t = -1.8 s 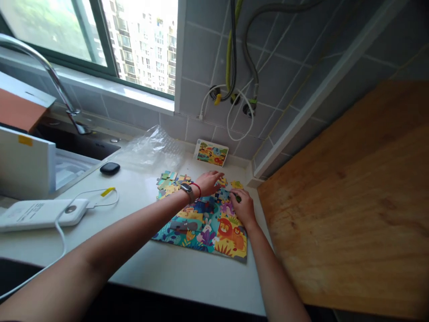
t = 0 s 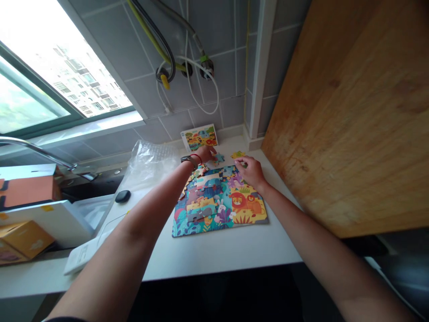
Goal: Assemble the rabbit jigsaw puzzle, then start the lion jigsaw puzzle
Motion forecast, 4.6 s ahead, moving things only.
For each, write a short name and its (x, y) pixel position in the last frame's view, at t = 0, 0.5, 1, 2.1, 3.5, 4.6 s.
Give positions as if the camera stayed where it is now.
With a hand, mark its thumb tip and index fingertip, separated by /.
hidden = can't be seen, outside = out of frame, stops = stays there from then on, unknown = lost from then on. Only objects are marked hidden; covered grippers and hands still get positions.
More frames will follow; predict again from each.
blue elephant puzzle piece: (219, 158) (215, 175) (208, 189) (208, 191) (210, 188) (206, 187)
left hand: (216, 161)/(215, 155) (214, 174)/(208, 181) (210, 190)/(208, 195) (208, 206)/(199, 201) (210, 199)/(209, 188) (209, 198)/(209, 189)
right hand: (236, 162)/(233, 164) (220, 184)/(216, 166) (217, 197)/(213, 184) (216, 199)/(218, 190) (224, 182)/(222, 174) (224, 196)/(216, 193)

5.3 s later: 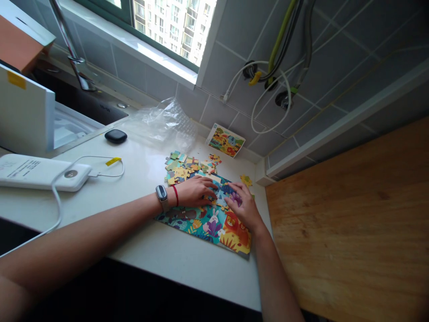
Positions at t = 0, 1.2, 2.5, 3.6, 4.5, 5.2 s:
blue elephant puzzle piece: (222, 194) (220, 196) (225, 203) (214, 194) stops
left hand: (212, 204)/(216, 200) (206, 199)/(212, 201) (214, 214)/(219, 200) (217, 212)/(222, 199) (193, 166)/(195, 156) (204, 182)/(208, 175)
right hand: (226, 198)/(225, 187) (231, 194)/(226, 190) (231, 201)/(231, 207) (227, 196)/(224, 200) stops

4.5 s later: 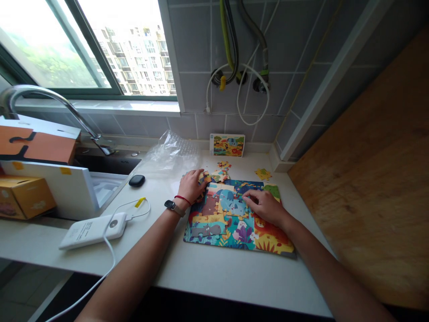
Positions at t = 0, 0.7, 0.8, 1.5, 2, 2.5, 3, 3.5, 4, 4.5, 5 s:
left hand: (205, 181)/(204, 171) (220, 192)/(221, 183) (220, 191)/(221, 182) (216, 188)/(215, 179) (212, 184)/(210, 178) (211, 184)/(208, 177) (210, 183)/(207, 177) (214, 185)/(215, 179) (220, 190)/(222, 185) (197, 167)/(214, 174) (195, 177)/(201, 181)
right hand: (244, 197)/(243, 202) (243, 198)/(242, 202) (243, 198)/(242, 202) (244, 198)/(242, 202) (243, 199)/(242, 201) (238, 217)/(235, 202) (238, 215)/(236, 201) (239, 210)/(238, 200) (225, 232)/(219, 219) (221, 231)/(216, 223) (216, 223)/(212, 216)

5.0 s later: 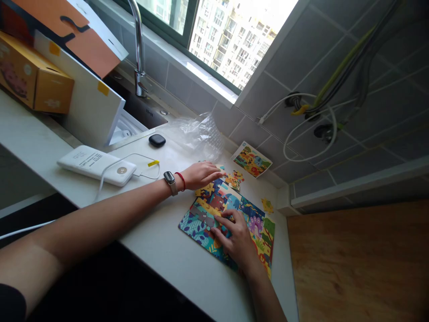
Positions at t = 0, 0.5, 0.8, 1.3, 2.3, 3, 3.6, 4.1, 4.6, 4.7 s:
yellow patterned puzzle piece: hidden hidden hidden hidden (205, 167) (205, 167) (210, 165) (219, 161) (226, 174) hidden
left hand: (223, 175)/(220, 181) (213, 193)/(218, 179) (210, 186)/(216, 176) (205, 174)/(211, 172) (204, 164)/(211, 165) (196, 145)/(200, 147) (206, 147)/(205, 151) (208, 155)/(209, 153) (204, 175)/(211, 164) (201, 169)/(209, 160)
right hand: (215, 227)/(214, 218) (215, 222)/(215, 213) (216, 223)/(216, 212) (227, 217)/(225, 210) (241, 186)/(241, 183) (199, 172)/(203, 164) (207, 169)/(210, 159) (218, 162)/(214, 160) (226, 177)/(221, 169) (216, 175)/(214, 168)

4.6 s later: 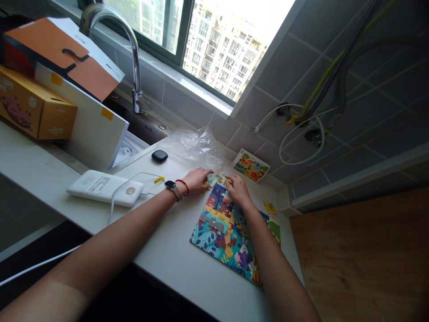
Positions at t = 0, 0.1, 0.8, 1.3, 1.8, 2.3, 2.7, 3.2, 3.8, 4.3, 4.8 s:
teal-green puzzle piece: (213, 179) (213, 179) (213, 179) (206, 181) (196, 181) (189, 183) (201, 184) (240, 211) (260, 209) stops
yellow and brown puzzle piece: hidden hidden hidden hidden hidden hidden (192, 181) (234, 204) (238, 208) (240, 201) (240, 199)
left hand: (207, 186)/(213, 174) (204, 180)/(211, 170) (198, 168)/(203, 163) (197, 157)/(200, 158) (195, 150)/(200, 156) (194, 151)/(199, 155) (209, 158)/(210, 162) (234, 218)/(238, 209) (242, 209)/(230, 202) (241, 204)/(227, 196) (239, 202)/(227, 194)
right hand: (228, 185)/(222, 178) (218, 184)/(215, 177) (213, 179)/(212, 175) (204, 187)/(207, 179) (196, 180)/(202, 182) (189, 182)/(192, 179) (201, 182)/(207, 182) (240, 212)/(243, 210) (256, 210)/(255, 213) (257, 210)/(251, 210) (252, 211)/(249, 211)

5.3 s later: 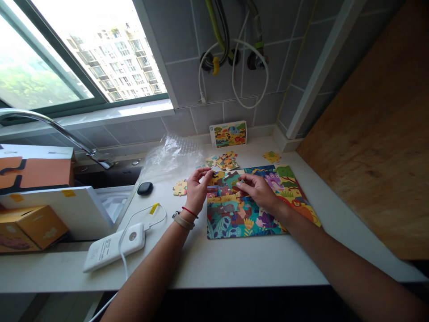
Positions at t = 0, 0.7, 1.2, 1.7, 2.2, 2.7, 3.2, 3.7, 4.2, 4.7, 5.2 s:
teal-green puzzle piece: (233, 181) (235, 176) (228, 189) (225, 201) (226, 203) (230, 183) stops
yellow and brown puzzle piece: (217, 176) (225, 176) (221, 180) (228, 189) (231, 192) (235, 177) (235, 173) (241, 172) (243, 176) stops
left hand: (215, 171)/(211, 170) (223, 179)/(217, 166) (219, 175)/(216, 170) (226, 180)/(224, 174) (230, 184)/(227, 175) (232, 187)/(231, 180) (232, 187)/(229, 180) (229, 184)/(227, 181) (228, 183)/(225, 177) (226, 183)/(223, 180) (225, 182)/(223, 179)
right hand: (234, 183)/(237, 184) (236, 181)/(239, 170) (232, 192)/(229, 177) (229, 201)/(229, 183) (227, 204)/(228, 185) (230, 192)/(230, 181) (233, 183)/(234, 183) (237, 180)/(239, 176) (239, 177)/(241, 168) stops

